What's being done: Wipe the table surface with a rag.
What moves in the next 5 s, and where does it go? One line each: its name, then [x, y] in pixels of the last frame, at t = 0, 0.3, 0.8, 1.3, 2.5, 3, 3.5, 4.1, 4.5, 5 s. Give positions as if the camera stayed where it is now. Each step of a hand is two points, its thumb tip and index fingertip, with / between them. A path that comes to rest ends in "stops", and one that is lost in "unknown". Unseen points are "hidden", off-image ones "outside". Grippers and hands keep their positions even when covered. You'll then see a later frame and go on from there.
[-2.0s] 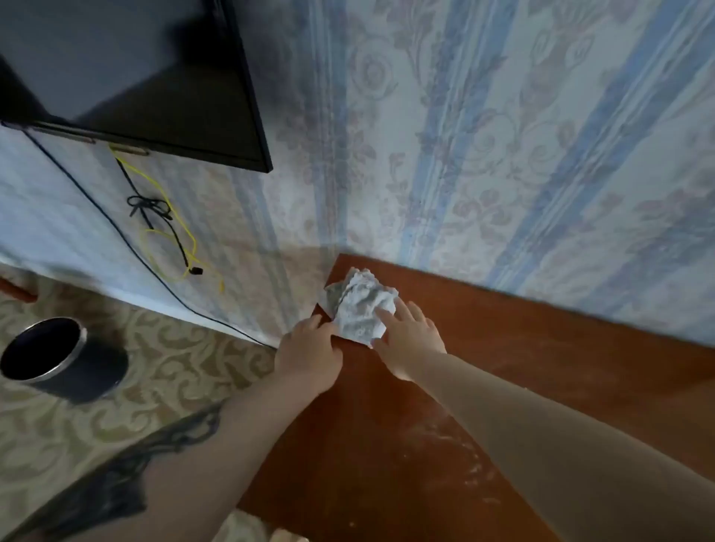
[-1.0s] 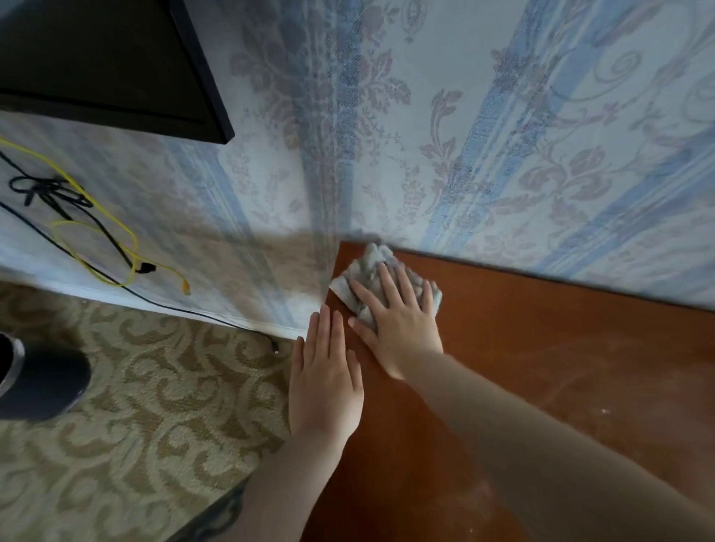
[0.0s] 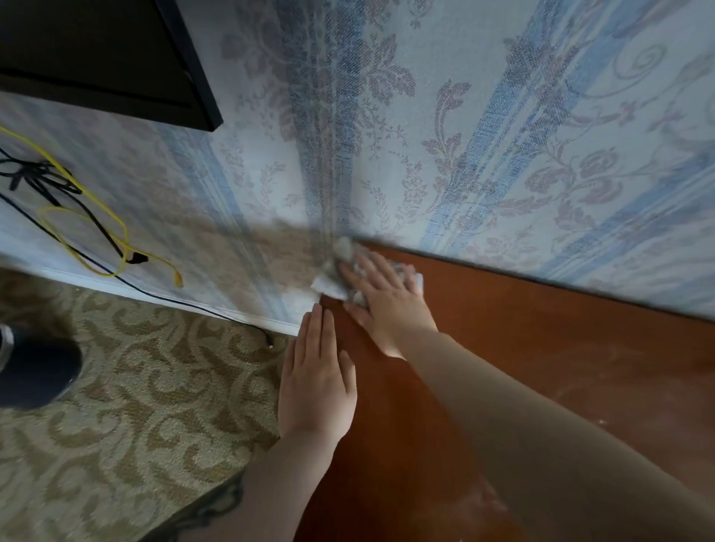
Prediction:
gray rag: [362, 277] [370, 291] [367, 281] [393, 267] [399, 295] [385, 317] [395, 337] [408, 374] [407, 379] [319, 390]
left hand: [341, 351]/[326, 314] [344, 355]/[335, 318] [345, 353]/[337, 317] [348, 354]/[343, 318] [351, 361]/[354, 328] [348, 383]/[350, 343] [344, 392]/[349, 352] [335, 405]/[343, 364] [327, 398]/[334, 360] [298, 450]/[292, 398]
right hand: [349, 296]/[350, 256] [346, 321]/[348, 278] [351, 306]/[347, 267] [378, 294]/[382, 257] [380, 317]/[386, 279] [370, 345]/[375, 301] [398, 369]/[397, 324] [373, 400]/[398, 359] [370, 403]/[399, 363] [299, 433]/[300, 379]

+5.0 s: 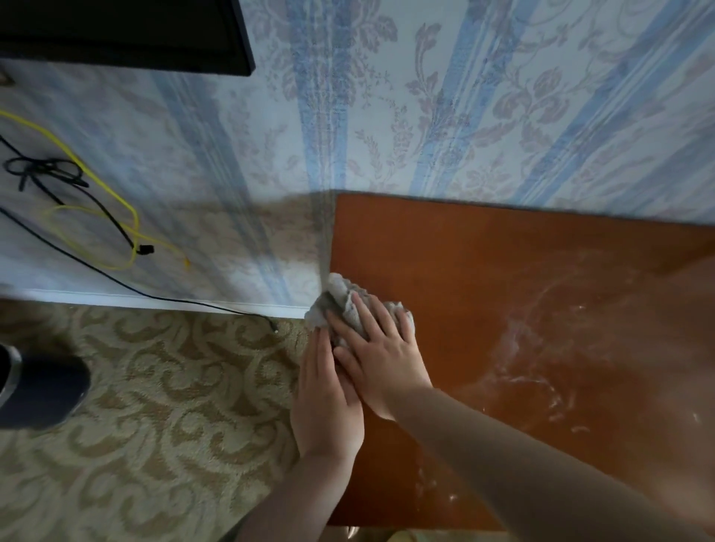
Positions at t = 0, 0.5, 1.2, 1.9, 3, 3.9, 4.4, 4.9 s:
gray rag: [349, 310] [316, 313] [356, 346] [369, 420] [449, 416] [428, 391] [449, 388] [433, 378]
left hand: [339, 361]/[326, 323] [324, 400]/[305, 364] [324, 396]/[325, 394] [310, 419]/[330, 426] [389, 417]/[382, 381] [389, 402]/[383, 377] [420, 385]/[420, 358] [405, 383]/[410, 352]
right hand: [338, 345]/[330, 304] [317, 342]/[303, 305] [341, 378]/[346, 327] [354, 474]/[356, 427] [458, 472]/[449, 424] [423, 430]/[421, 389] [448, 427]/[450, 396] [424, 430]/[421, 395]

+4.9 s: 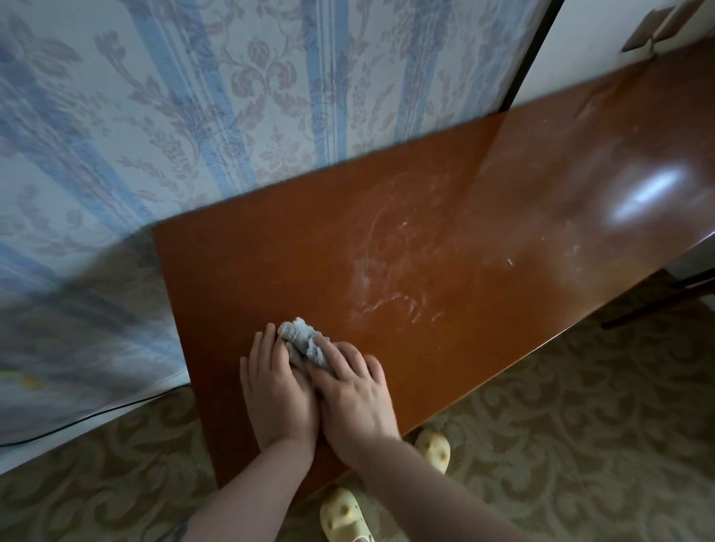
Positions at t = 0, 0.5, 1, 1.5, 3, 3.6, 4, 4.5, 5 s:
gray rag: [304, 344] [312, 334] [325, 328] [331, 325] [364, 310] [304, 301] [374, 304] [389, 305] [427, 308]
left hand: [284, 363]/[280, 334] [289, 361]/[285, 339] [307, 347]/[301, 318] [310, 343]/[303, 317] [303, 327]/[295, 299] [297, 338]/[281, 308] [290, 325]/[283, 301] stops
right hand: [315, 391]/[302, 365] [316, 371]/[311, 342] [333, 368]/[322, 344] [338, 366]/[329, 337] [369, 351]/[366, 314] [317, 342]/[311, 310] [368, 352]/[372, 310] [392, 345]/[390, 311] [420, 343]/[424, 317]

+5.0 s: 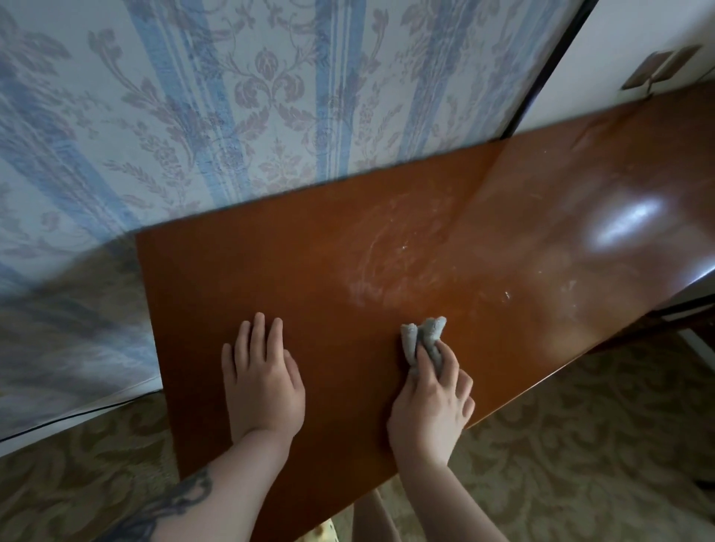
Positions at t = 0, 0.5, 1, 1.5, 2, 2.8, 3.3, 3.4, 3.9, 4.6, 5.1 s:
gray rag: [422, 340] [431, 342] [480, 343] [470, 346] [432, 326] [312, 299] [331, 324] [358, 326] [382, 344] [394, 292] [314, 298]
left hand: [282, 353]/[273, 324] [282, 354]/[273, 324] [302, 343]/[291, 315] [318, 342]/[308, 315] [307, 341]/[304, 315] [299, 319]/[287, 299] [304, 314]/[289, 296] [302, 314]/[289, 295] [310, 311]/[291, 293] [290, 311]/[283, 289] [287, 298]/[275, 286]
right hand: [414, 376]/[419, 349] [424, 382]/[431, 350] [472, 380]/[482, 351] [463, 381]/[468, 352] [434, 363]/[433, 334] [315, 331]/[303, 305] [349, 366]/[334, 331] [376, 366]/[365, 330] [400, 381]/[387, 344] [404, 325]/[394, 298] [342, 316]/[307, 301]

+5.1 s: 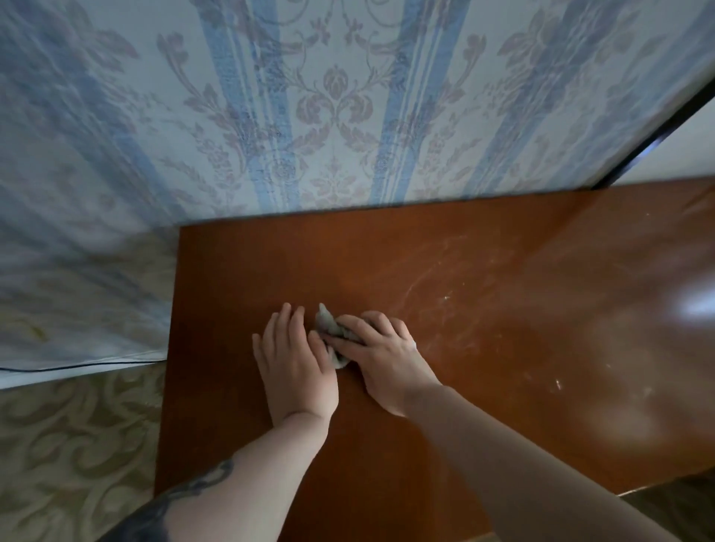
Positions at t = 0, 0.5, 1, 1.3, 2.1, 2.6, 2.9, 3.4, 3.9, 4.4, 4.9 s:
gray rag: [334, 334] [329, 300] [380, 297] [340, 297] [526, 390] [596, 458] [422, 360] [484, 350] [442, 356] [480, 363] [397, 330]
left hand: [305, 330]/[298, 311] [303, 330]/[292, 312] [302, 330]/[293, 313] [319, 323]/[316, 315] [365, 344]/[368, 316] [387, 361]/[388, 335] [379, 362]/[384, 334] [384, 363]/[384, 333] [383, 363]/[384, 335] [385, 363]/[385, 333] [375, 366]/[374, 330]
right hand: [359, 360]/[326, 336] [339, 326]/[325, 287] [384, 327]/[382, 283] [340, 316]/[335, 294] [514, 401]/[537, 382] [575, 470]/[600, 450] [416, 406]/[423, 358] [481, 376]/[493, 338] [439, 399]/[444, 355] [480, 404]/[485, 361] [392, 361]/[388, 331]

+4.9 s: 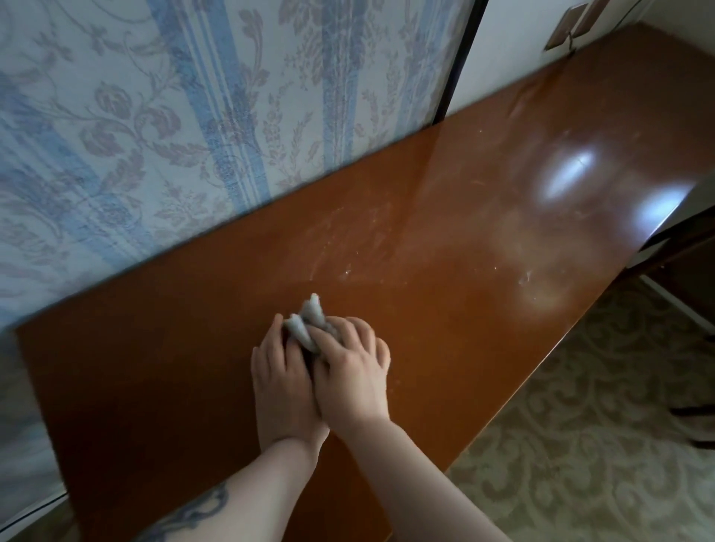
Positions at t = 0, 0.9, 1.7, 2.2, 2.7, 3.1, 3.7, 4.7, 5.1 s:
gray rag: [309, 325] [325, 259] [333, 313] [306, 304] [277, 276] [266, 197] [294, 199] [344, 287] [375, 305]
left hand: [307, 367]/[292, 334] [264, 331]/[248, 315] [284, 325]/[261, 314] [280, 322]/[252, 315] [285, 316]/[255, 315] [285, 311]/[256, 314] [283, 311]/[254, 311] [254, 380]/[229, 357] [335, 335]/[322, 311]
right hand: [316, 356]/[303, 330] [337, 287]/[321, 263] [357, 316]/[341, 321] [343, 316]/[315, 329] [318, 269]/[281, 275] [299, 199]/[270, 196] [308, 215]/[294, 198] [358, 318]/[344, 296] [392, 340]/[374, 317]

